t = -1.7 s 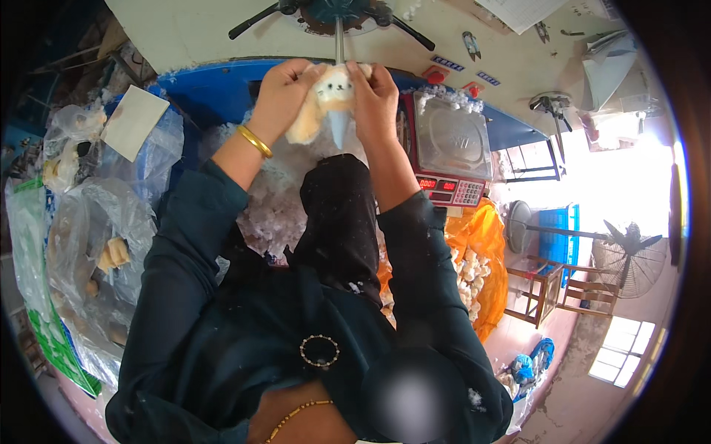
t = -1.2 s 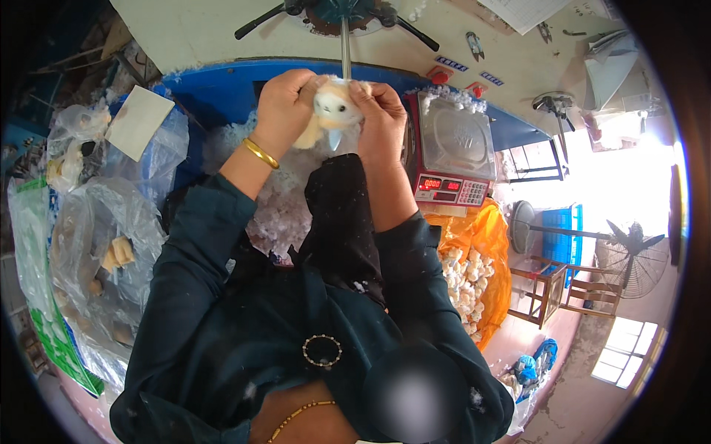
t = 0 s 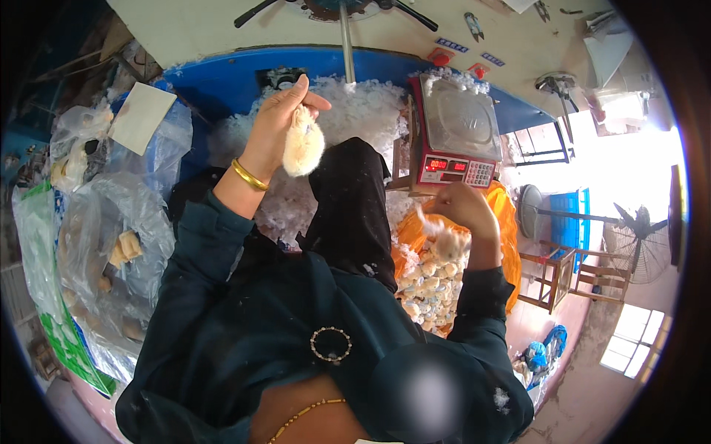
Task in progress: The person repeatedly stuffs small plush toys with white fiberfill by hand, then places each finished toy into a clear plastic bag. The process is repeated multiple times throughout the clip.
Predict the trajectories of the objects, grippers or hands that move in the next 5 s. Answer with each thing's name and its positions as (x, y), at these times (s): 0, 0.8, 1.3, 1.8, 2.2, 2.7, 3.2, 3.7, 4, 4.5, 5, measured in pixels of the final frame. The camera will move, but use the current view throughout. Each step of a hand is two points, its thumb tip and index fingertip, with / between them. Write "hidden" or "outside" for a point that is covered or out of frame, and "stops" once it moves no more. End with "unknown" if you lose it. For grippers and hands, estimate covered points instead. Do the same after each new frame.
cream plush toy with blue cone: (302, 144) (335, 116) (326, 136) (339, 71) (342, 60) (344, 89) (354, 88) (357, 85) (374, 102) hidden hidden
cream plush toy with blue cone: (130, 245) (130, 245) (130, 245) (130, 245) (130, 245) (130, 245) (130, 245) (130, 245) (130, 245) (129, 246) (127, 227)
cream plush toy with blue cone: (118, 255) (118, 255) (118, 255) (118, 255) (118, 255) (118, 255) (118, 255) (118, 255) (118, 255) (118, 257) (143, 239)
left hand: (303, 79)/(325, 109) (306, 117)/(297, 109) (316, 127)/(321, 124) (329, 54)/(333, 59) (331, 42)/(329, 51) (334, 68)/(334, 77) (336, 77)/(330, 85) (337, 79)/(332, 85) (345, 107)/(337, 109) (142, 245)/(124, 244) (141, 236)/(133, 225)
right hand: (424, 204)/(427, 195) (335, 141)/(332, 142) (346, 141)/(350, 133) (355, 47)/(353, 55) (352, 33)/(354, 46) (361, 62)/(365, 72) (371, 63)/(375, 67) (376, 67)/(381, 70) (394, 93)/(395, 87) (460, 198)/(466, 193) (304, 182)/(295, 159)

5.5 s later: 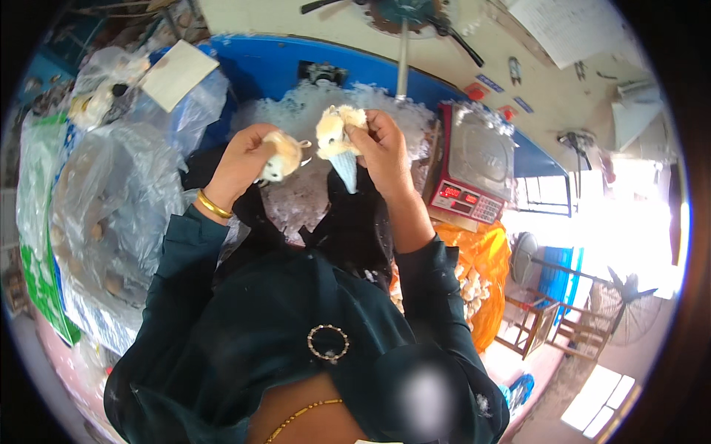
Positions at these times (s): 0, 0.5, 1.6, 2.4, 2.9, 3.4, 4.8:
cream plush toy with blue cone: (340, 135) (369, 142) (387, 109) (397, 91) (404, 100) (397, 96) hidden
cream plush toy with blue cone: (278, 157) (337, 150) (360, 115) (366, 97) (376, 90) hidden (389, 103)
left hand: (275, 147)/(284, 141) (357, 143)/(352, 123) (368, 94)/(365, 85) (376, 73)/(371, 69) (380, 88)/(379, 78) (373, 86)/(375, 75) (377, 89)/(373, 91)
right hand: (345, 130)/(348, 124) (374, 140)/(374, 127) (404, 97)/(404, 108) (417, 73)/(416, 81) (422, 84)/(425, 87) (414, 91)/(421, 93) (403, 92)/(403, 101)

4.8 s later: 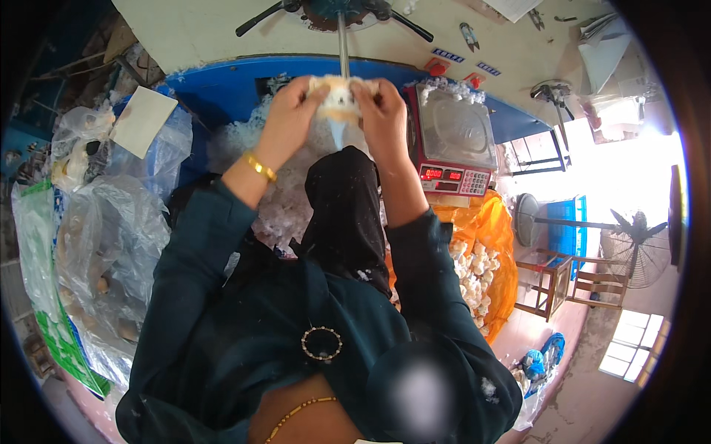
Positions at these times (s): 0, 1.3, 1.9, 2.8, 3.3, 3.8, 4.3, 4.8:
cream plush toy with blue cone: (338, 103) (354, 101) (349, 94) hidden hidden hidden hidden hidden
clear plastic bag of plush skins: (111, 262) (111, 262) (111, 262) (141, 259) (142, 261) (146, 280) (122, 291) (123, 293)
left hand: (326, 91)/(324, 94) (340, 91)/(326, 101) (327, 92)/(324, 93) (110, 281)/(106, 283) (98, 271)/(87, 273) (105, 325)/(92, 333) (103, 344)/(100, 335) (90, 350)/(92, 342)
right hand: (353, 87)/(357, 96) (373, 78)/(375, 82) (374, 81)/(377, 77) (458, 217)/(460, 216) (453, 204)/(456, 199) (172, 263)/(157, 252) (97, 275)/(64, 284) (46, 250)/(48, 246)

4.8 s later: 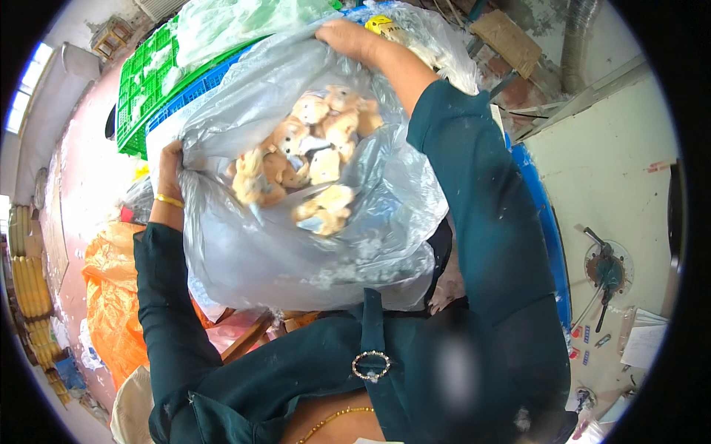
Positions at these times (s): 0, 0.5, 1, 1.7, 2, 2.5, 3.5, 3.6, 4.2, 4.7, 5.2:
clear plastic bag of plush skins: (306, 178) (321, 187) (355, 181) (355, 144) stops
cream plush toy with blue cone: hidden hidden hidden (466, 164) (521, 274) (528, 349) (570, 299) (566, 304) (561, 316) (563, 317) (560, 328)
cream plush toy with blue cone: hidden hidden hidden hidden (477, 286) (505, 343) (551, 293) (547, 297) (545, 308) (543, 310) (537, 322)
left hand: (190, 139)/(201, 138) (310, 134)/(320, 105) (380, 136)/(383, 116) (456, 185)/(458, 165) (516, 268)/(517, 257) (529, 338)/(535, 332) (581, 284)/(573, 285) (579, 289)/(571, 289) (572, 300)/(568, 297) (571, 305)/(564, 302) (564, 320)/(560, 316)
right hand: (314, 41)/(312, 41) (373, 184)/(349, 143) (433, 143)/(426, 131) (451, 199)/(471, 176) (518, 279)/(519, 270) (529, 356)/(532, 340) (590, 294)/(583, 297) (586, 300)/(580, 303) (575, 316)/(573, 322) (570, 321)/(568, 328) (574, 327)/(572, 333)

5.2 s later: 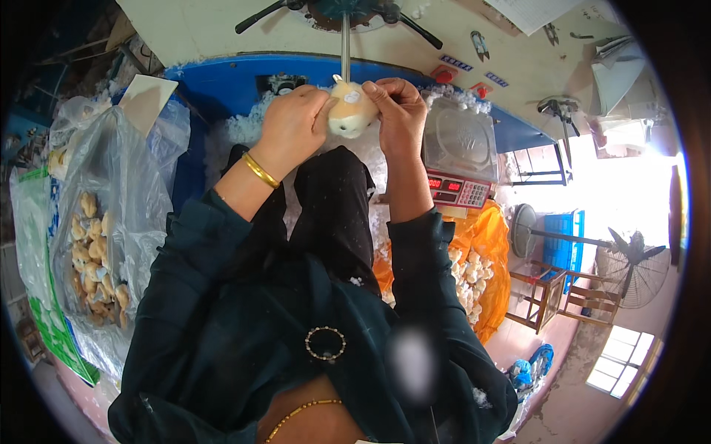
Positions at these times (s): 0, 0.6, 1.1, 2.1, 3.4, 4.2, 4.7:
cream plush toy with blue cone: (305, 147) (317, 167) (323, 139) (343, 79) (347, 100) hidden hidden
left hand: (333, 102)/(325, 105) (330, 116)/(337, 127) (310, 123)/(313, 124) (330, 60)/(329, 69) (333, 97)/(323, 98) (103, 206)/(89, 213) (107, 222)/(105, 221)
right hand: (367, 84)/(379, 91) (351, 194)/(361, 170) (334, 154)/(346, 143) (359, 54)/(360, 66) (376, 87)/(380, 86) (458, 223)/(465, 223) (416, 173)/(417, 168)

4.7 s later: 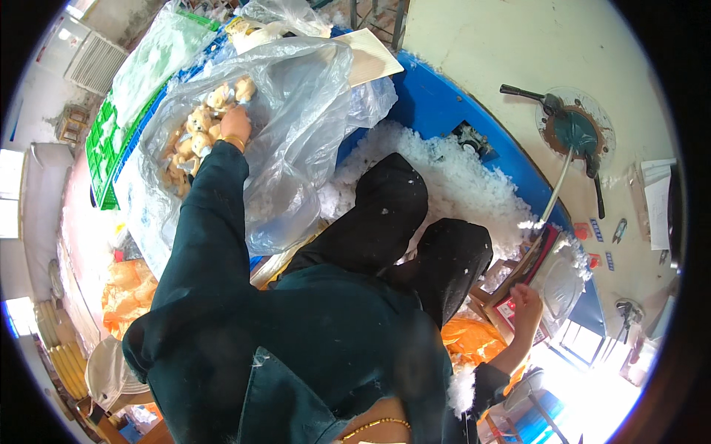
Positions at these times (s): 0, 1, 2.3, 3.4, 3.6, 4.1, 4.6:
cream plush toy with blue cone: hidden (471, 204) (516, 231) (528, 207) (537, 221) stops
bunch of cream plush skins: (230, 113) (390, 148) (472, 235) (492, 213) (493, 234) stops
left hand: (248, 114)/(246, 112) (406, 138)/(416, 132) (519, 215)/(515, 210) (526, 188)/(518, 183) (530, 204)/(522, 199) (525, 209)/(519, 205) (525, 203)/(518, 199)
right hand: (516, 293)/(518, 289) (471, 204)/(473, 192) (533, 226)/(527, 230) (549, 210)/(550, 213) stops

